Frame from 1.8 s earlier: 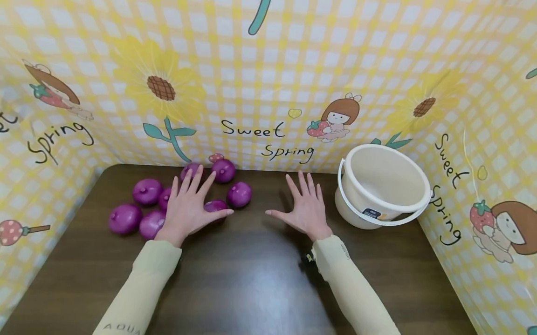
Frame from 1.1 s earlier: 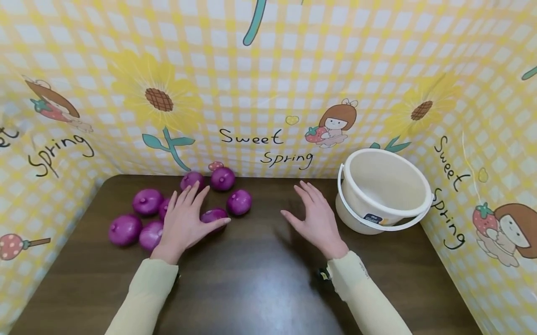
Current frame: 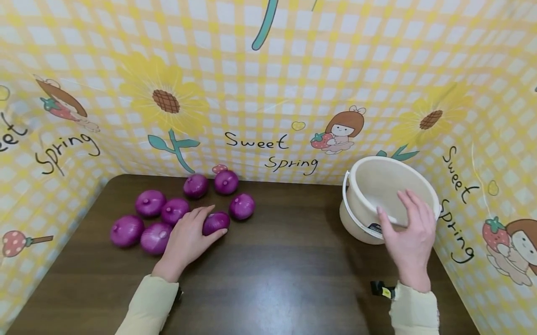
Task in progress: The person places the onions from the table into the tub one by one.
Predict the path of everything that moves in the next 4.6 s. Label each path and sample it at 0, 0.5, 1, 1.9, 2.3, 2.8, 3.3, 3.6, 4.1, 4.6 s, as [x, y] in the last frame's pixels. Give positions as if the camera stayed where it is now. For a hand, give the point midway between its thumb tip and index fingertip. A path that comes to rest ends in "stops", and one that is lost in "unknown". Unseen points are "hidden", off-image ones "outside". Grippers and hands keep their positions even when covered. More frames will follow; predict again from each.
white plastic bucket: [389, 199] [389, 199] [384, 198] [322, 201] [297, 205] [279, 219] [269, 227] stops
purple onion: [216, 223] [216, 223] [214, 224] [215, 224] [213, 221] [204, 202] [205, 190] [211, 188] stops
left hand: [212, 217] [210, 219] [210, 220] [212, 221] [209, 218] [199, 200] [198, 191] [203, 190] [200, 192] [202, 195]
right hand: [378, 200] [385, 205] [377, 218] [326, 227] [303, 234] [283, 255] [271, 267] [273, 265] [281, 263] [282, 263]

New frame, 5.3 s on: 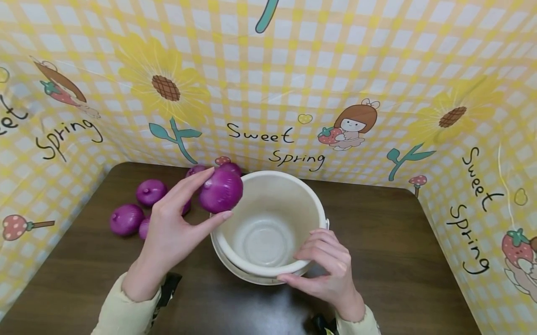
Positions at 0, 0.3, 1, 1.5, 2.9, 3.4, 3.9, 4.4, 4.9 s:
purple onion: [221, 190] [231, 191] [246, 190] [258, 193] [278, 227] stops
left hand: [214, 193] [224, 194] [240, 194] [251, 195] [246, 189] [225, 182] [203, 173] [198, 171] [203, 171]

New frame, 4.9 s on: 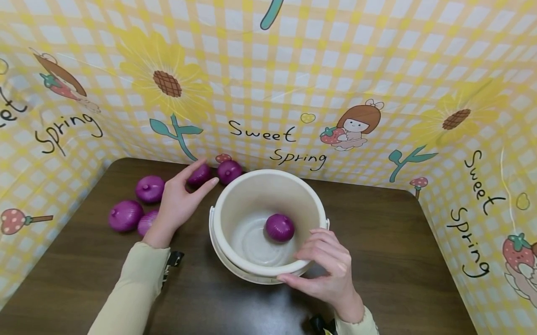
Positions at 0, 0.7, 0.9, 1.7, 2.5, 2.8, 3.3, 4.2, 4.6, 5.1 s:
purple onion: [229, 172] [229, 172] [229, 172] [229, 172] [229, 172] [231, 171] [233, 174] [224, 173] [218, 172] [211, 171]
left hand: [203, 169] [215, 169] [218, 169] [221, 171] [224, 171] [226, 171] [227, 173] [221, 171] [215, 171] [210, 170]

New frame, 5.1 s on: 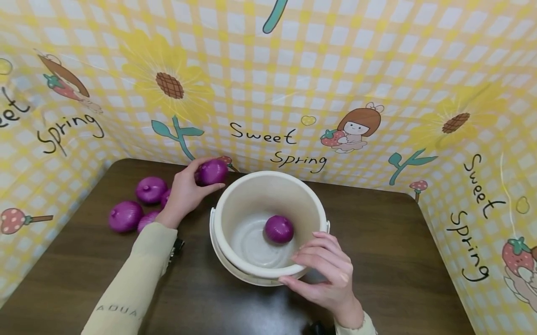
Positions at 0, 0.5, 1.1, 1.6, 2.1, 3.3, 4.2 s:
purple onion: [213, 172] [206, 169] [202, 162] [198, 157] [198, 157] [212, 163] [221, 170]
left hand: [211, 172] [203, 169] [199, 161] [196, 156] [196, 156] [209, 166] [216, 174]

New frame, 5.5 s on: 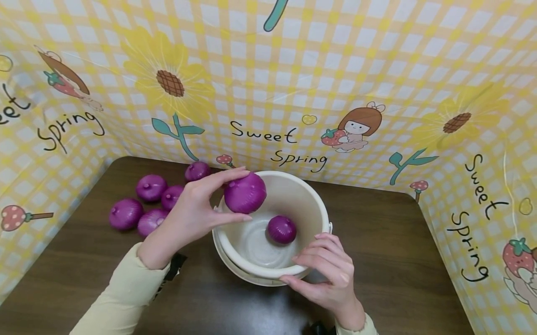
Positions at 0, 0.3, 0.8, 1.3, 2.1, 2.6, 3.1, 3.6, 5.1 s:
purple onion: [245, 193] [248, 196] [249, 198] [285, 254] stops
left hand: [240, 197] [245, 200] [247, 202] [244, 200] [228, 184] [221, 170] [221, 166] [228, 169] [236, 194]

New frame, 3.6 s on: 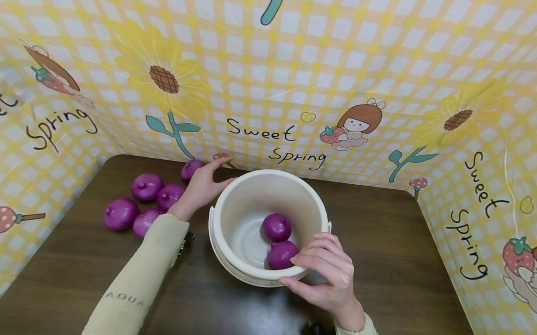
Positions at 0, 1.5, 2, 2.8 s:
left hand: [225, 168] [233, 193] [229, 189] [218, 187]

